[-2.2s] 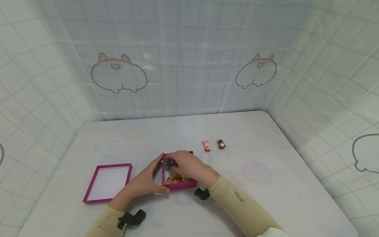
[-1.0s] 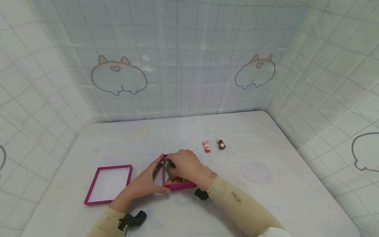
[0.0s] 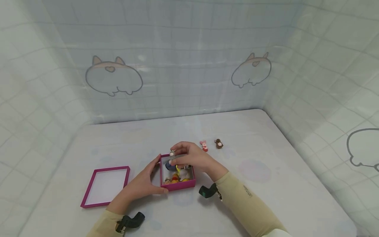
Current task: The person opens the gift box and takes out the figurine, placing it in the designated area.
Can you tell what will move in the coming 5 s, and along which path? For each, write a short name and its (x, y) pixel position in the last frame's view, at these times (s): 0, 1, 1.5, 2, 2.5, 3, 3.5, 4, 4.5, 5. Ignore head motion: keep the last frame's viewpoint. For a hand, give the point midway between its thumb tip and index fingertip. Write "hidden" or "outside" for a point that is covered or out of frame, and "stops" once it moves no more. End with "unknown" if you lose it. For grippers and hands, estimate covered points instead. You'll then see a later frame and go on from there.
small grey and white figurine: (172, 155) (190, 149) (209, 143) (227, 140) (233, 139) (233, 138) (232, 140) stops
right hand: (166, 157) (184, 150) (202, 145) (221, 141) (227, 139) (228, 140) (227, 141) (226, 142) (227, 141) (224, 139)

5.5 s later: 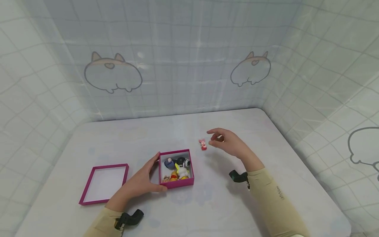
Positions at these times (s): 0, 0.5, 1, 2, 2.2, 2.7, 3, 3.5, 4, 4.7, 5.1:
black and purple Kuromi figurine: (184, 161) (184, 161) (184, 161) (183, 161) (183, 160) (181, 157) (180, 155) (185, 150) (191, 147) (201, 144) (212, 142)
right hand: (203, 139) (181, 150) (175, 160) (175, 165) (174, 165) (172, 161) (174, 156) (177, 150) (184, 148) (195, 146) (206, 144)

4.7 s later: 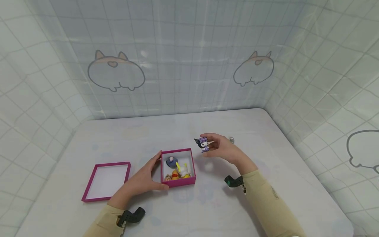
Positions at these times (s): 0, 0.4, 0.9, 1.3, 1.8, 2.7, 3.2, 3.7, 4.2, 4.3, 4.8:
black and purple Kuromi figurine: (203, 144) (214, 142) (228, 140) (237, 137) (245, 135) (249, 135) (248, 136) stops
right hand: (197, 146) (208, 144) (222, 142) (232, 138) (239, 135) (245, 136) (244, 137) (244, 138) (244, 137) (245, 137) (250, 133)

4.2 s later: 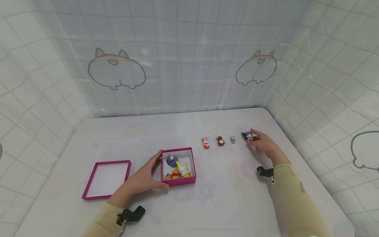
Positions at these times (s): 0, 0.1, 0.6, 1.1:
right hand: (245, 137) (245, 137) (251, 132) (241, 125)

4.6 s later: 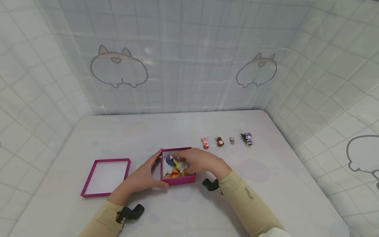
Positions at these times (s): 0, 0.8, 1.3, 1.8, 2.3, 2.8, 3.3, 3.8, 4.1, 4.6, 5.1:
yellow Pikachu figurine: (181, 166) (182, 163) (185, 152) (186, 148) (185, 148) (187, 146) (204, 141) (212, 152) (214, 154) (211, 158) (210, 161)
right hand: (173, 167) (172, 166) (175, 155) (177, 150) (176, 149) (179, 148) (198, 143) (206, 153) (208, 156) (207, 159) (206, 162)

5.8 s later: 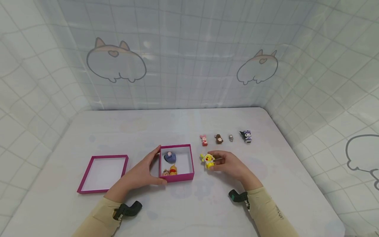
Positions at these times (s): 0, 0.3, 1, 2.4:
right hand: (204, 162) (203, 162) (203, 162) (204, 143)

